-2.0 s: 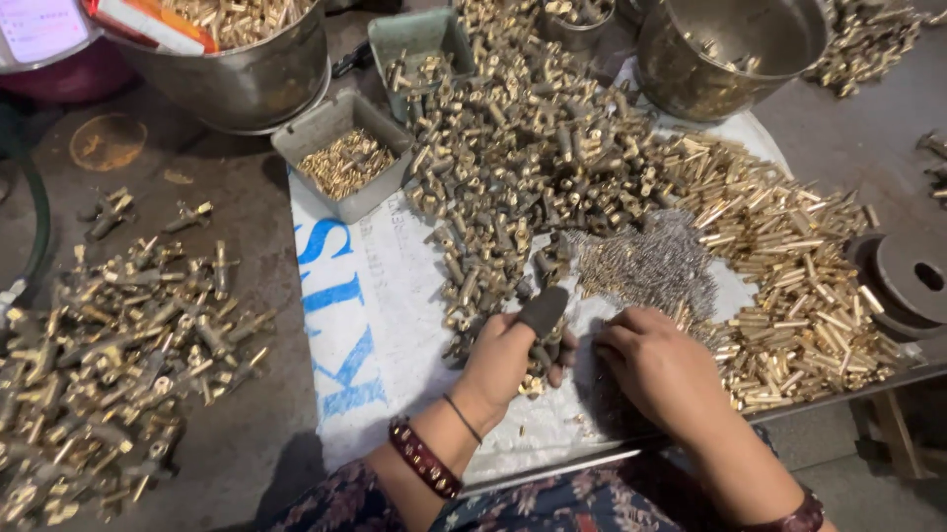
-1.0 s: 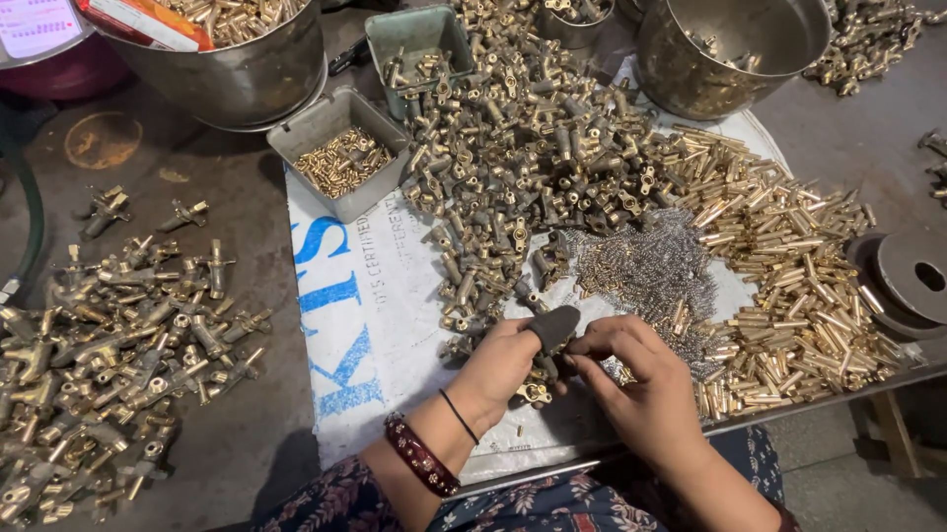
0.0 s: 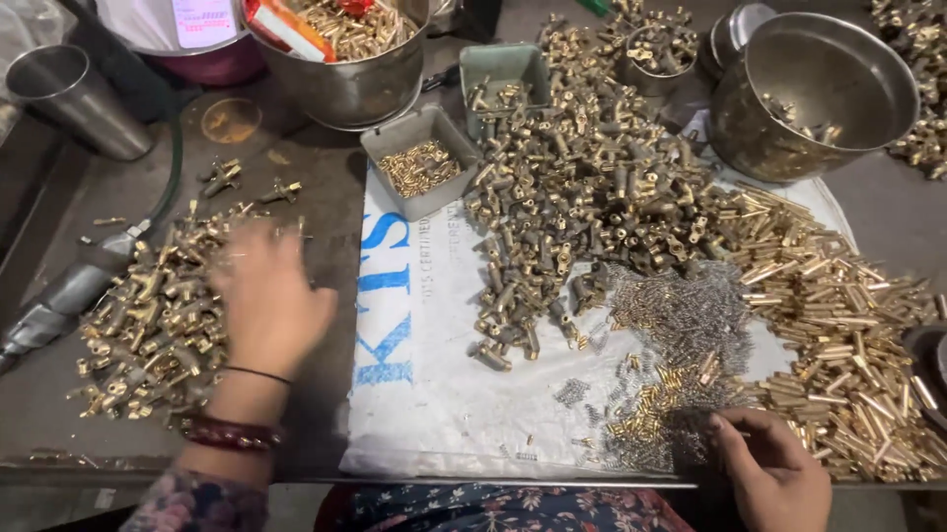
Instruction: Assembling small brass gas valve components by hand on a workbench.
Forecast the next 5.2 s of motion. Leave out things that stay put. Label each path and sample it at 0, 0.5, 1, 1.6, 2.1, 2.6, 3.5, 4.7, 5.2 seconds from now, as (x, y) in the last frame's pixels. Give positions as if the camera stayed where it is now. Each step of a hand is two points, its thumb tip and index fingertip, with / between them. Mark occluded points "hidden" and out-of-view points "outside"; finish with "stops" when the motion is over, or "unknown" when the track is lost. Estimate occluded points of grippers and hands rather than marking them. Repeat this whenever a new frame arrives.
brass valve body: (490, 355) (484, 333) (554, 288) (598, 361) (598, 349) (594, 355) (606, 373) (560, 353) (569, 357)
small brass rod: hidden hidden hidden hidden (749, 284) (653, 351) (623, 360) hidden hidden
left hand: (320, 291)/(294, 237) (483, 359)/(490, 352) (551, 317)/(585, 261) (601, 387)/(627, 344) (617, 374)/(639, 348) (607, 377)/(620, 369) (617, 394)/(634, 378) (579, 314)/(590, 353) (577, 318)/(585, 363)
right hand: (722, 425)/(724, 414) (693, 395)/(692, 378) (609, 331)/(609, 315) (638, 358)/(646, 347) (768, 291)/(766, 278) (668, 360)/(667, 344) (644, 360)/(638, 346) (616, 327)/(619, 317) (619, 327)/(623, 314)

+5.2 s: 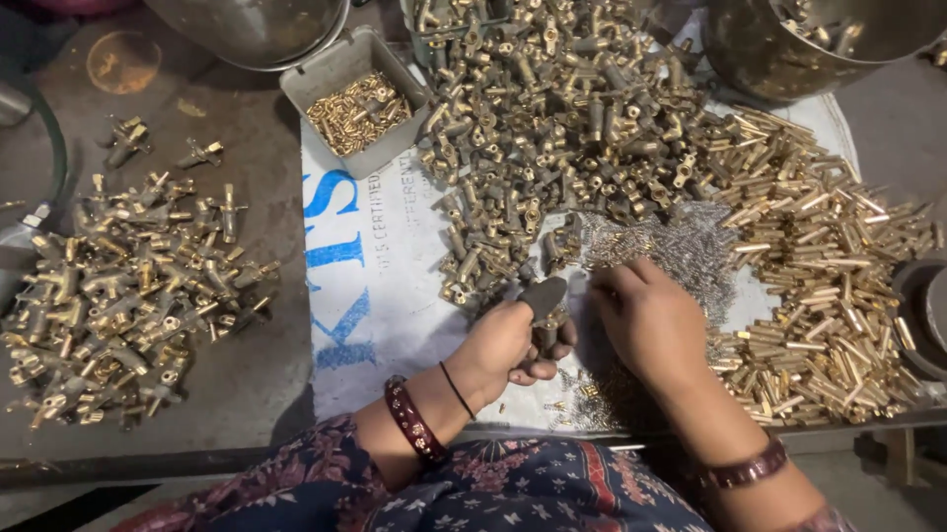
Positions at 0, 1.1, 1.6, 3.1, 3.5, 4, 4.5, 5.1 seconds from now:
brass valve body: (545, 331) (543, 321) (557, 347) hidden hidden hidden hidden hidden
brass valve body: hidden (581, 242) (582, 263) (559, 342) (553, 347) (564, 341) (556, 337) (566, 338)
small brass rod: hidden hidden hidden hidden hidden hidden (674, 283) (578, 329)
left hand: (552, 291)/(561, 341) (555, 330)/(578, 312) (557, 362)/(581, 343) (566, 361)/(578, 342) (559, 370)/(562, 355) (577, 362)/(591, 344) (553, 363)/(575, 341) (563, 366)/(581, 349)
right hand: (597, 298)/(601, 282) (597, 236)/(597, 222) (580, 276)/(580, 255) (584, 343)/(589, 326) (577, 356)/(586, 343) (752, 268)/(759, 246) (680, 301)/(672, 276) (593, 330)/(581, 314)

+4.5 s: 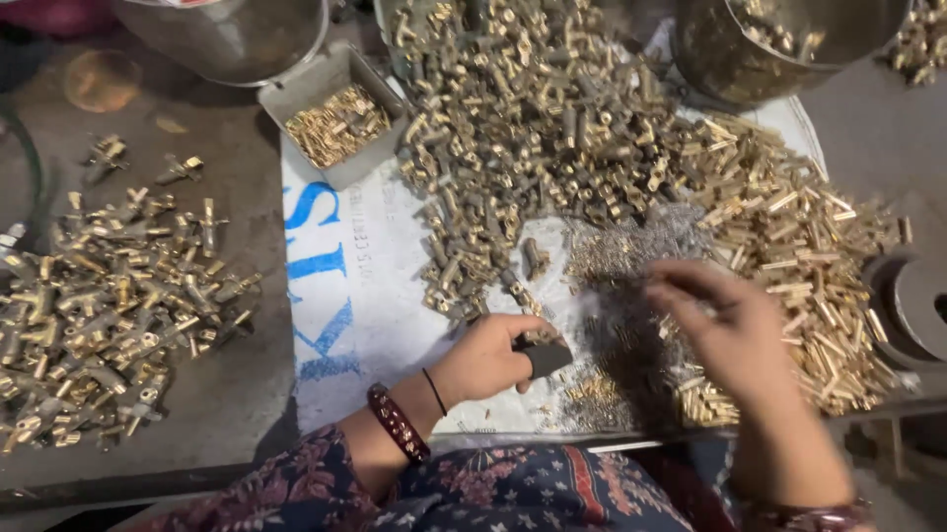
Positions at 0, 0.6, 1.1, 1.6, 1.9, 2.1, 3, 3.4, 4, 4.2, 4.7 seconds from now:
brass valve body: (534, 257) (534, 257) (534, 257) (534, 257) (534, 257) (534, 257) (579, 303) (559, 315) (541, 335) stops
small brass rod: (651, 281) (559, 329) hidden hidden hidden hidden hidden hidden hidden hidden hidden
left hand: (537, 365)/(558, 342) (547, 367)/(564, 349) (548, 321)/(555, 355) (536, 305)/(547, 350) (520, 300)/(539, 321) (520, 310)/(536, 322) (553, 361)/(561, 363) (548, 335)/(568, 331) (557, 358)/(561, 345) (561, 360)/(557, 346) (551, 356)/(574, 342)
right hand: (657, 299)/(649, 275) (573, 330)/(561, 314) (608, 278)/(604, 260) (575, 295)/(580, 280) (550, 344)/(546, 326) (546, 347)/(542, 329) (584, 305)/(583, 287) (589, 318)/(594, 296) (573, 342)/(575, 327) (677, 261)/(677, 259) (710, 264)/(709, 244)

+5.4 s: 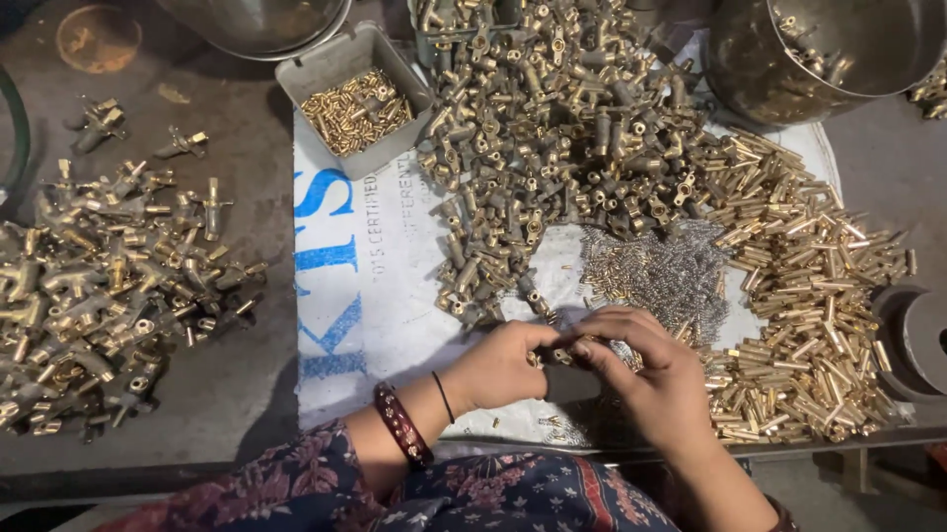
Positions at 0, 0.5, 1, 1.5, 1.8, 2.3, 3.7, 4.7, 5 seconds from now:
brass valve body: (553, 355) (541, 358) (529, 347) (533, 364) hidden hidden hidden hidden hidden
brass valve body: hidden hidden hidden hidden (449, 306) (442, 287) (458, 415) (560, 342) (565, 351)
left hand: (566, 380)/(576, 366) (565, 336)/(574, 363) (539, 301)/(558, 340) (550, 327)/(559, 350) (374, 276)/(388, 263) (436, 308)/(439, 266) (439, 437)/(474, 427) (554, 372)/(590, 351) (559, 381)/(598, 362)
right hand: (587, 354)/(582, 332) (576, 283)/(574, 260) (578, 358)/(566, 333) (558, 368)/(569, 352) (605, 357)/(614, 345) (627, 376)/(634, 365) (639, 340)/(644, 317) (669, 321)/(672, 303) (779, 316)/(788, 294)

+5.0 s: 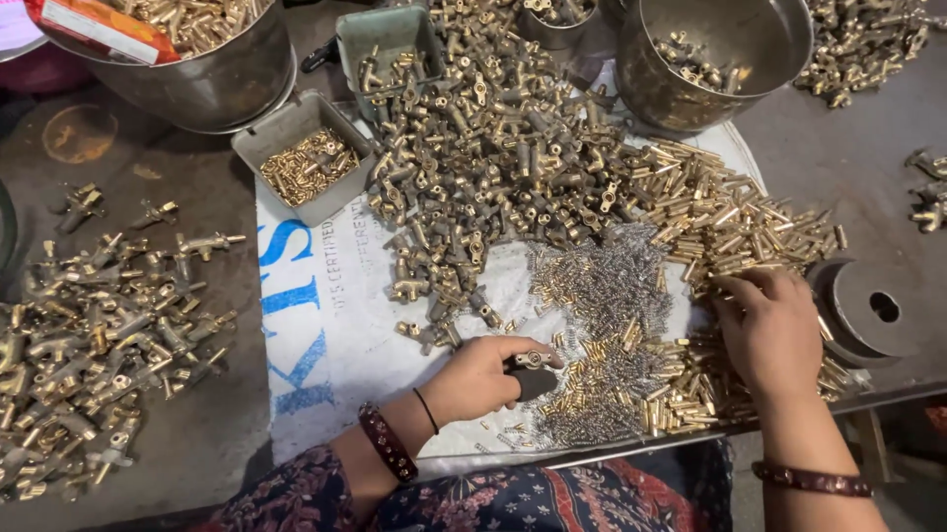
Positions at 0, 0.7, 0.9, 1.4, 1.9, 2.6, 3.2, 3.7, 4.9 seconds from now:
brass valve body: (530, 359) (538, 365) (530, 362) (530, 360) (524, 374) (495, 353) (495, 363) (524, 431) hidden
brass valve body: (485, 310) (485, 310) (485, 310) (485, 310) (485, 310) hidden hidden (479, 306) (507, 352)
small brass rod: (719, 291) (677, 293) (557, 357) (546, 346) hidden hidden hidden hidden hidden
left hand: (524, 387)/(559, 364) (522, 388)/(557, 360) (520, 385)/(550, 367) (524, 385)/(544, 360) (534, 366)/(544, 372) (500, 315)/(511, 355) (493, 327)/(507, 354) (544, 411)/(535, 439) (523, 379)/(530, 368)
right hand: (721, 300)/(725, 278) (681, 304)/(686, 284) (569, 361)/(562, 349) (561, 345)/(550, 338) (544, 375)/(536, 357) (519, 334)/(522, 314) (509, 358)/(506, 343) (486, 322)/(492, 301) (535, 347)/(531, 333)

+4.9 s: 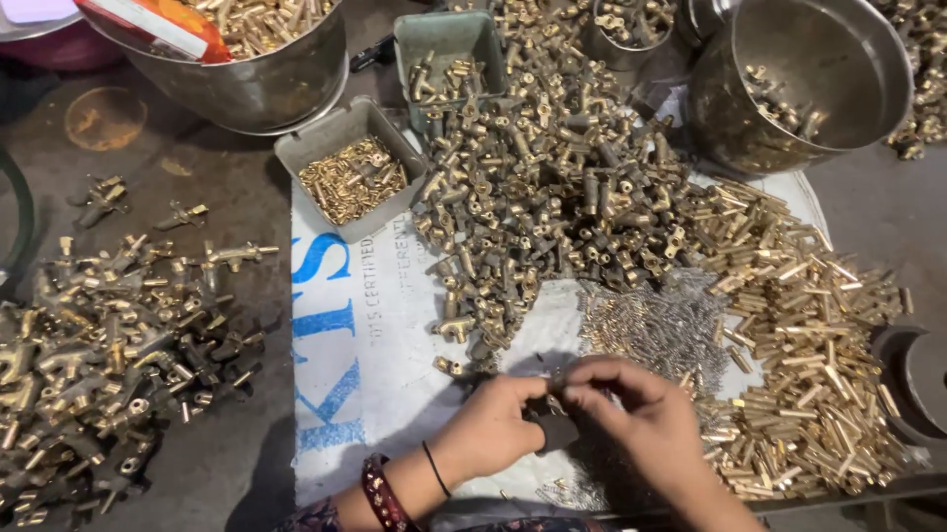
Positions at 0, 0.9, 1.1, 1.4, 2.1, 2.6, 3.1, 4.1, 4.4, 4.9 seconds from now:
brass valve body: (549, 399) (553, 408) (552, 409) (554, 414) (555, 444) (531, 413) (529, 416) (534, 410) (541, 416) hidden
brass valve body: hidden hidden hidden hidden hidden hidden hidden (655, 264) (664, 270) (558, 391)
small brass rod: hidden (741, 339) (745, 339) (582, 409) hidden hidden hidden hidden hidden hidden
left hand: (563, 429)/(570, 416) (565, 431)/(579, 423) (563, 432)/(577, 423) (565, 437)/(573, 426) (572, 435)/(577, 455) (547, 374)/(553, 435) (531, 374)/(549, 400) (555, 406)/(564, 418) (557, 422)/(561, 430) (557, 428)/(570, 411)
right hand: (579, 396)/(575, 379) (736, 359)/(754, 341) (762, 350)/(778, 341) (605, 409)/(592, 393) (596, 386)/(585, 371) (553, 360)/(556, 344) (568, 421)/(570, 406) (638, 278)/(660, 241) (647, 271)/(664, 252) (577, 377)/(571, 351)

